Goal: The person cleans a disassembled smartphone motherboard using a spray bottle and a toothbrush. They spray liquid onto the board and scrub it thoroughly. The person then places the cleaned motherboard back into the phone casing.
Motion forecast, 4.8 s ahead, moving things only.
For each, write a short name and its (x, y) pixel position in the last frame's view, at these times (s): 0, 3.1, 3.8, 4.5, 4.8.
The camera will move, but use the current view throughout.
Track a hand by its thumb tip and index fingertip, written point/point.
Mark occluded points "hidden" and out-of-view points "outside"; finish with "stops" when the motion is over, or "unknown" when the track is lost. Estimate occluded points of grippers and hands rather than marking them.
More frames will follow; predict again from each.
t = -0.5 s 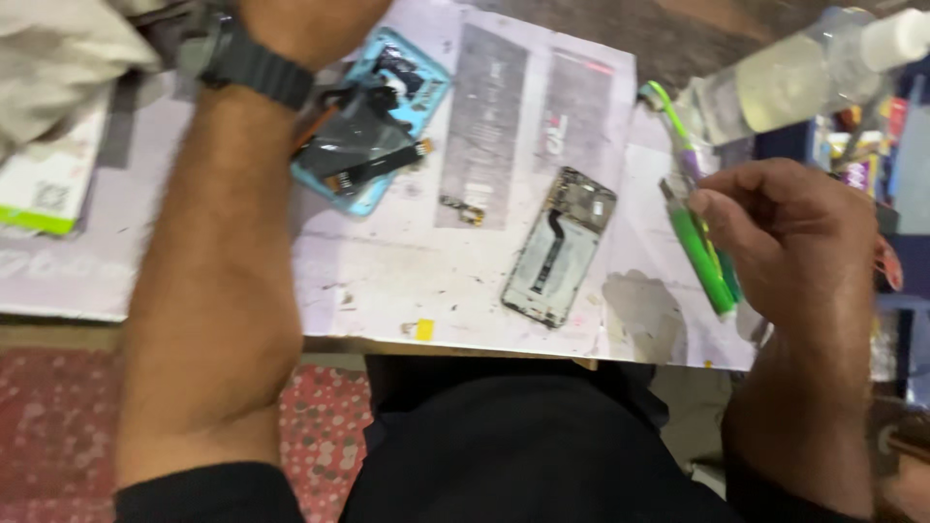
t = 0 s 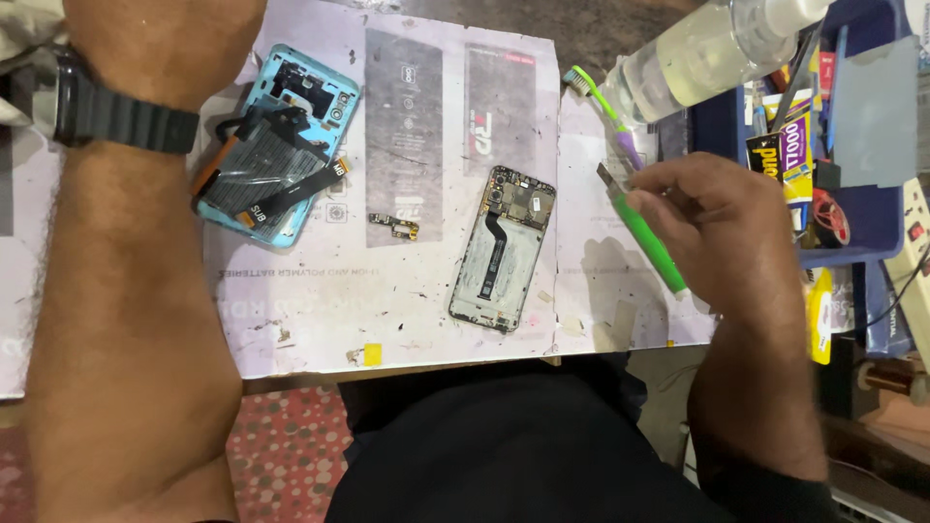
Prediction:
green precision screwdriver: hidden (388, 171) (599, 69) (586, 80) (583, 85)
left hand: outside/(230, 13) outside (476, 107)/(475, 80) (477, 100)/(467, 97) (477, 104)/(462, 108)
right hand: (629, 199)/(636, 181) (418, 168)/(438, 124) (661, 68)/(702, 35) (631, 88)/(671, 59) (615, 93)/(660, 51)

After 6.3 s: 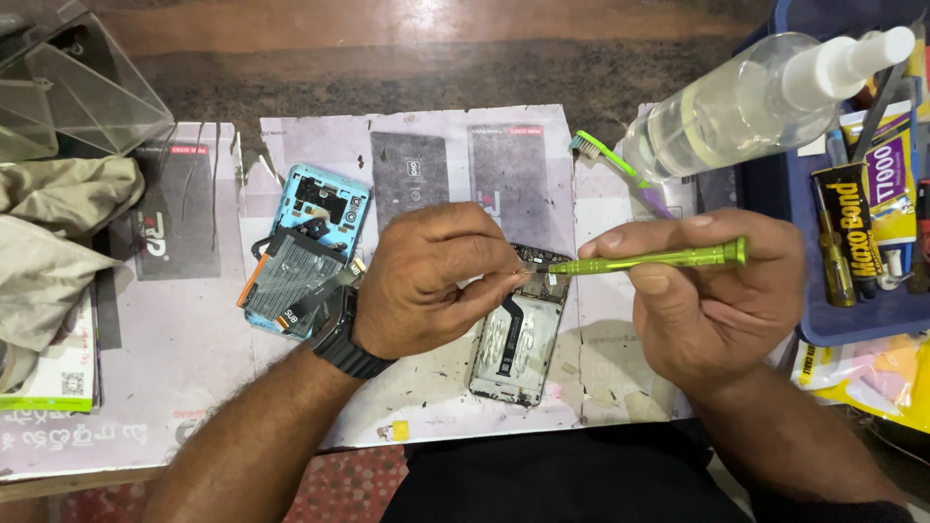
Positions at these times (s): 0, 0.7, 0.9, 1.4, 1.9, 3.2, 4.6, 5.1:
green precision screwdriver: (642, 261) (628, 268) (620, 277) (596, 266) (587, 263) (587, 261) (543, 268) (541, 251)
left hand: (526, 279)/(516, 272) (524, 275)/(505, 262) (508, 292)/(502, 255) (504, 321)/(495, 297) (506, 324)/(498, 301) (507, 325)/(500, 297) (505, 324)/(518, 289) (494, 296)/(508, 260)
right hand: (652, 266)/(698, 221) (629, 274)/(672, 234) (620, 285)/(654, 242) (590, 268)/(618, 234) (580, 266)/(607, 234) (581, 262)/(606, 232) (565, 280)/(554, 251) (561, 254)/(556, 221)

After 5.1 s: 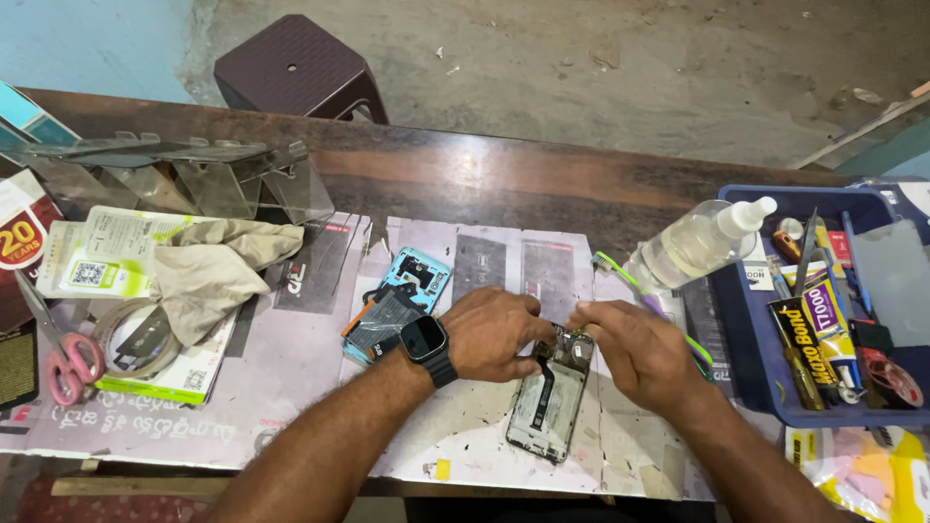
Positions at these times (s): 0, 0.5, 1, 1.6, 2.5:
right hand: (588, 334)/(587, 308) (588, 329)/(592, 299) (589, 326)/(591, 295) (590, 321)/(592, 289) (585, 317)/(587, 286)

